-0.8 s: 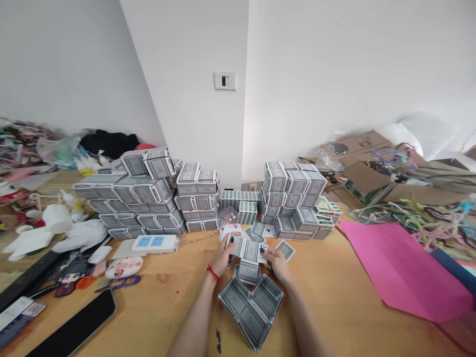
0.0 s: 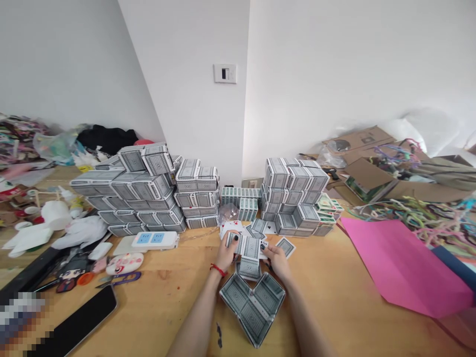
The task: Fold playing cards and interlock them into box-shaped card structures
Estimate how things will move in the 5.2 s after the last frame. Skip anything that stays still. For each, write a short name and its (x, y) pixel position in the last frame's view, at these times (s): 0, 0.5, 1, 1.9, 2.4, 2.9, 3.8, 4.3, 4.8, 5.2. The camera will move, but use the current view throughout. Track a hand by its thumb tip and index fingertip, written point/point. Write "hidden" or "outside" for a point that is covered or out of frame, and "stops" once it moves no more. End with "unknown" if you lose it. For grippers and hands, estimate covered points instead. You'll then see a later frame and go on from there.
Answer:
interlocked folded playing cards: (249, 251) (249, 251) (250, 252) (251, 253) (251, 253) (251, 238) (251, 243) (253, 246) (253, 248) (251, 250)
right hand: (261, 247)/(266, 259) (262, 248)/(268, 259) (262, 249)/(267, 259) (263, 249)/(266, 261) (263, 247)/(266, 261) (267, 245)/(262, 244) (259, 251)/(254, 247) (260, 250)/(258, 250) (257, 249)/(256, 251) (254, 251)/(256, 259)

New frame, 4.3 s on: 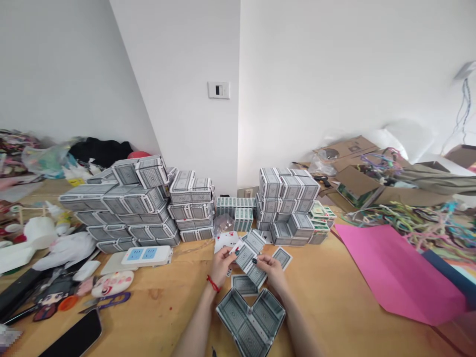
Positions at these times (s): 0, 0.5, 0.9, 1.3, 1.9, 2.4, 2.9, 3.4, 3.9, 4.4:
right hand: (256, 261)/(255, 262) (253, 260)/(252, 263) (251, 263)/(253, 271) (250, 263)/(256, 272) (251, 261)/(257, 271) (250, 260)/(257, 269) (253, 261)/(251, 267) stops

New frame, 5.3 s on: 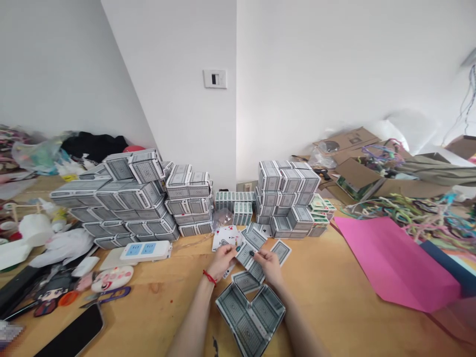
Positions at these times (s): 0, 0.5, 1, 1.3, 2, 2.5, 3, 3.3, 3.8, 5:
interlocked folded playing cards: (250, 254) (249, 256) (250, 256) (250, 256) (248, 258) (243, 260) (242, 246) (234, 244) (227, 244) (230, 248)
gray-backed playing card: (280, 252) (280, 252) (280, 252) (280, 252) (280, 252) (280, 252) (280, 252) (280, 252) (290, 258) (290, 259)
left hand: (239, 250)/(240, 254) (240, 250)/(240, 258) (242, 250)/(238, 262) (243, 250)/(238, 263) (237, 248)/(239, 245) (235, 246)/(237, 246) (238, 249)/(238, 246) (231, 245)/(232, 239) (226, 243)/(228, 240) (230, 246)/(229, 240)
right hand: (253, 254)/(252, 259) (252, 257)/(252, 262) (250, 257)/(252, 262) (251, 254)/(251, 258) (263, 247)/(261, 240) (257, 249)/(255, 241) (267, 245)/(261, 239) (253, 260)/(259, 239) (263, 256)/(261, 241) (242, 255)/(244, 262)

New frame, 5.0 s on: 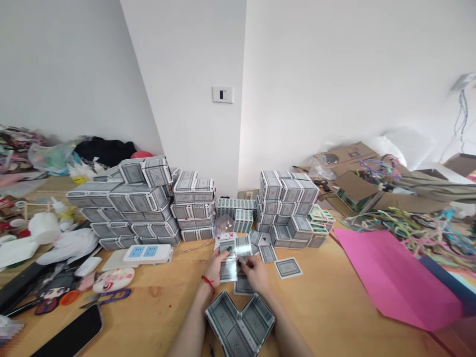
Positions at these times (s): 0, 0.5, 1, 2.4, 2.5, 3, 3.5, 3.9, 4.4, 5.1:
two of spades playing card: hidden (261, 242) (262, 242) (254, 250) (253, 250) (254, 252) stops
right hand: (243, 262)/(244, 269) (268, 253)/(267, 253) (268, 251)/(266, 249) (259, 256)/(261, 263) (258, 257)/(261, 263) (260, 252)/(258, 260) (261, 253)/(261, 262) stops

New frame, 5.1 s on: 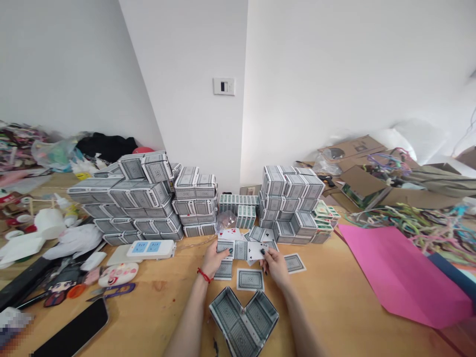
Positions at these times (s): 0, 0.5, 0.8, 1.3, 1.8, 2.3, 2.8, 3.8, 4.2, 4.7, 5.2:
interlocked folded playing cards: (228, 253) (229, 254) (231, 255) (234, 255) (234, 256) (236, 256) stops
left hand: (231, 251)/(229, 241) (231, 252)/(229, 242) (232, 252)/(231, 242) (235, 252)/(234, 244) (236, 253)/(235, 244) (238, 252)/(236, 244) (242, 255)/(238, 245) stops

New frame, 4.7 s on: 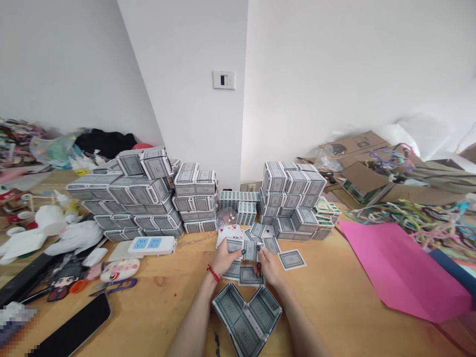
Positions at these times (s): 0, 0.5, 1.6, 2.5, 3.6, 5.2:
interlocked folded playing cards: (239, 252) (239, 252) (240, 251) (250, 251) (245, 270) (245, 270)
two of spades playing card: (260, 248) (260, 248) (261, 247) (264, 235) (248, 244) (246, 240)
right hand: (259, 249)/(256, 258) (257, 249)/(255, 257) (263, 244)/(256, 263) (267, 243)/(268, 249) (253, 249)/(249, 247) (250, 245)/(249, 254)

